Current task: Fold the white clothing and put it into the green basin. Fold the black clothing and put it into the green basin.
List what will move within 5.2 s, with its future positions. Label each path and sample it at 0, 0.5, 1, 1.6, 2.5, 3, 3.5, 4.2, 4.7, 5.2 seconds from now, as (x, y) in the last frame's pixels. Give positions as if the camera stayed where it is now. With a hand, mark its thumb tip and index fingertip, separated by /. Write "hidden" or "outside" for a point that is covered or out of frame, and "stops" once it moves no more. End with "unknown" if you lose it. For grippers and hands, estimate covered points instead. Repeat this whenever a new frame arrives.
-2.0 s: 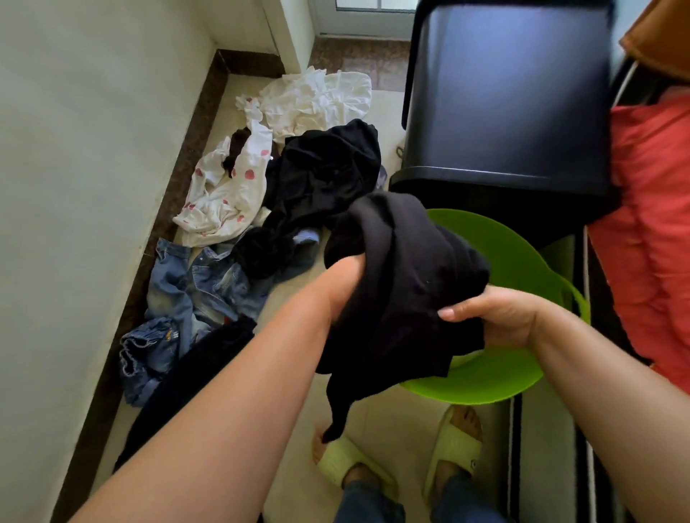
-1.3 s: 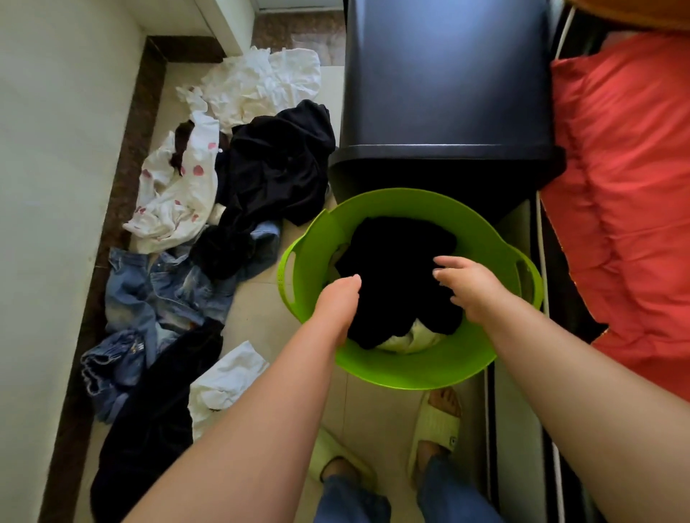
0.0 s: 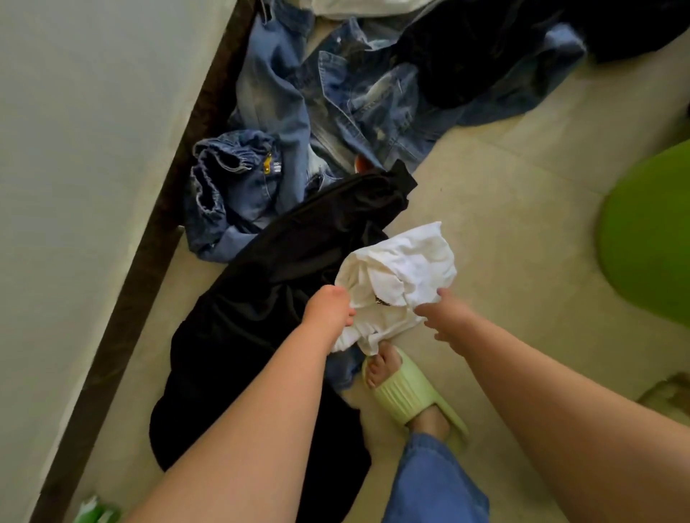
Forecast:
small white garment with black print: (395, 280) (388, 289) (470, 189) outside outside outside stops
large black garment: (259, 329) (259, 329) (259, 329) (259, 329) (259, 329) (259, 329) (259, 329) (267, 320) (220, 326) (337, 247)
left hand: (342, 291)/(347, 292) (356, 304)/(354, 296) (455, 179)/(364, 120) unknown
right hand: (415, 311)/(434, 292) (404, 299)/(408, 295) (635, 140)/(578, 106) unknown

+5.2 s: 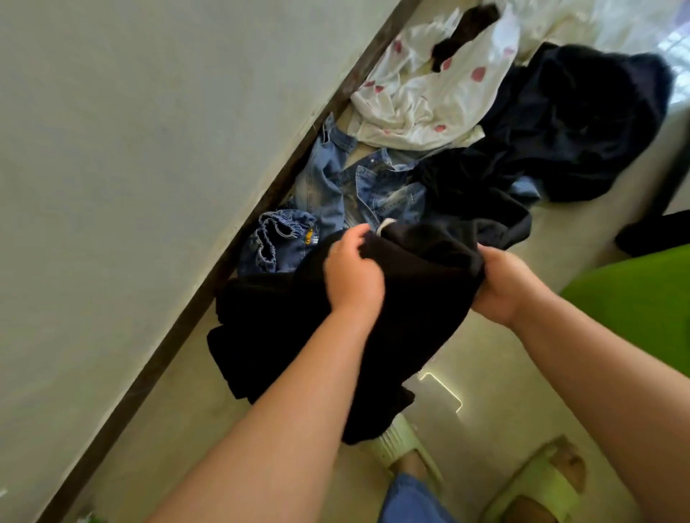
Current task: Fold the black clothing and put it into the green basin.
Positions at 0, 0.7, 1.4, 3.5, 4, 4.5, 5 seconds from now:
large black garment: (372, 313) (665, 209) outside hidden hidden outside outside
left hand: (356, 267)/(364, 225) (477, 210)/(453, 235) outside unknown
right hand: (455, 242)/(431, 238) outside outside unknown

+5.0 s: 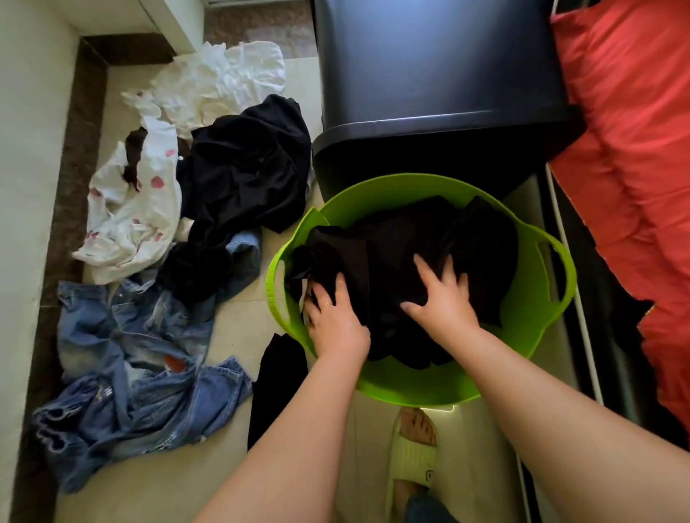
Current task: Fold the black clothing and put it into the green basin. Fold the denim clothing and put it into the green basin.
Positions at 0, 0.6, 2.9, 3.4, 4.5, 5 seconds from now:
large black garment: (401, 275) (404, 284) (388, 313) (388, 313) hidden hidden
small black garment: (277, 383) (277, 383) (179, 306) (408, 158) (342, 306) (342, 306)
left hand: (361, 323)/(337, 270) (320, 314)/(326, 292) (179, 308)/(222, 314) (261, 80)/(273, 99) (195, 338)/(190, 318) (50, 422)/(58, 410)
right hand: (401, 301)/(416, 254) (347, 315)/(343, 290) (223, 253)/(189, 256) (553, 112)/(545, 104) (231, 322)/(208, 318) (140, 388)/(128, 389)

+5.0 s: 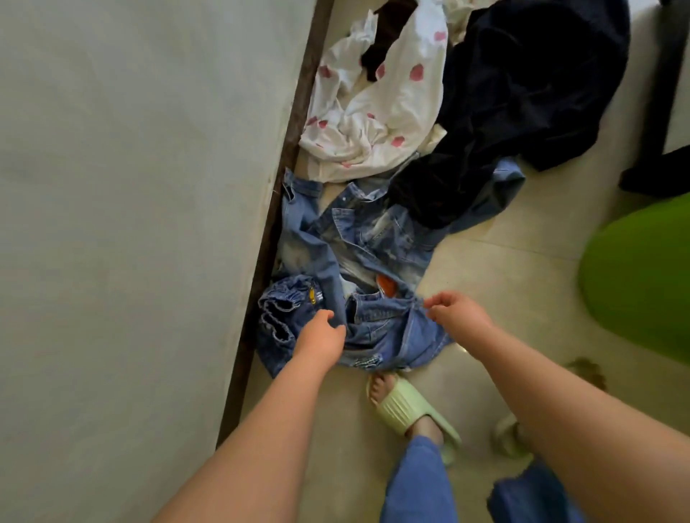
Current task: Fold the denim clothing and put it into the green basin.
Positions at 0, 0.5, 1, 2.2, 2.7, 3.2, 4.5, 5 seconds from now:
blue denim jacket: (361, 237) (361, 237) (367, 232) outside outside outside outside outside
left hand: (340, 321)/(330, 308) (353, 316)/(348, 306) (356, 287)/(362, 240) outside outside outside outside unknown
right hand: (434, 312)/(424, 310) (395, 295)/(397, 292) (377, 301)/(378, 300) outside outside unknown

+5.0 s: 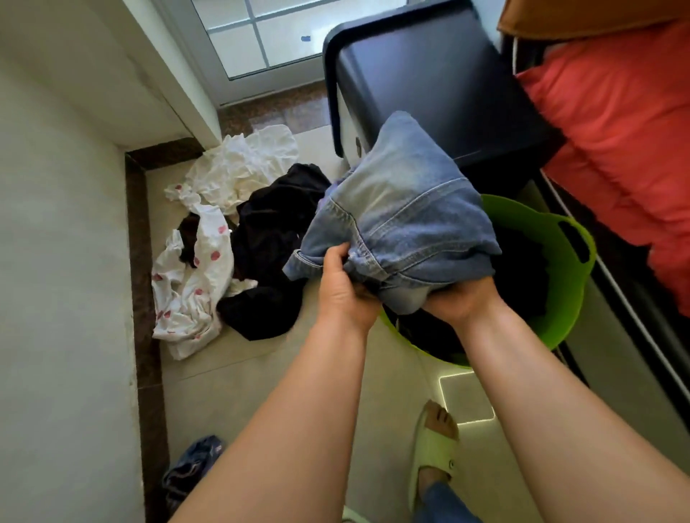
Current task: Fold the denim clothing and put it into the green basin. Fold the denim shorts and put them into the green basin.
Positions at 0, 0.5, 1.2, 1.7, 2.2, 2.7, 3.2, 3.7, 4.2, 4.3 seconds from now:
blue denim jacket: (382, 256) (468, 277) (473, 283) stops
ripped denim shorts: (192, 469) (192, 469) (192, 469) (192, 469) (186, 452) (154, 403) (212, 337) (305, 261) (499, 191) (518, 195)

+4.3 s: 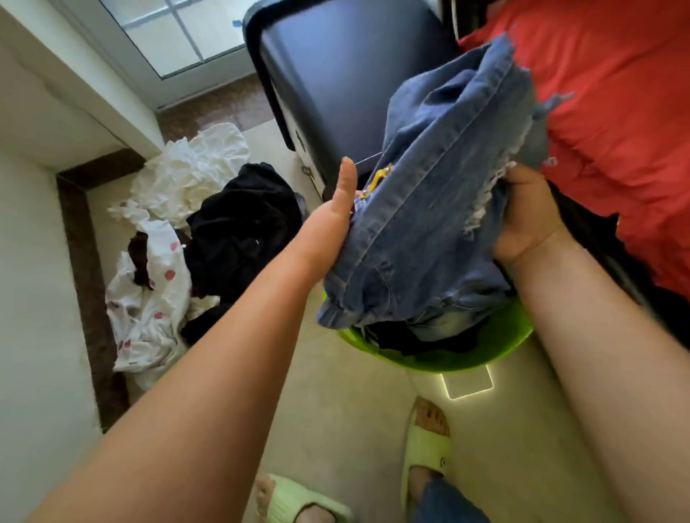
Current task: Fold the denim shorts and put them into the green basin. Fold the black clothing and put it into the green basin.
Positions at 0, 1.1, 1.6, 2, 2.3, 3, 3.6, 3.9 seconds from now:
ripped denim shorts: (437, 194) (425, 269) (452, 289) (452, 289) hidden hidden hidden hidden
silky black garment: (239, 235) (239, 235) (239, 235) (239, 235) (239, 235) (184, 216) (118, 204) (59, 200)
left hand: (348, 153)/(383, 202) (403, 307)/(399, 267) (276, 241)/(288, 240) (164, 269)/(175, 270) (185, 268)/(197, 267) (186, 246)/(203, 258) (141, 236)/(147, 225) (42, 229)/(70, 211)
right hand: (485, 157)/(462, 158) (438, 276)/(456, 241) (286, 232)/(285, 222) (240, 249)/(243, 244) (263, 248)/(272, 242) (204, 242)/(206, 245) (215, 224)/(224, 236) (155, 206)/(130, 231)

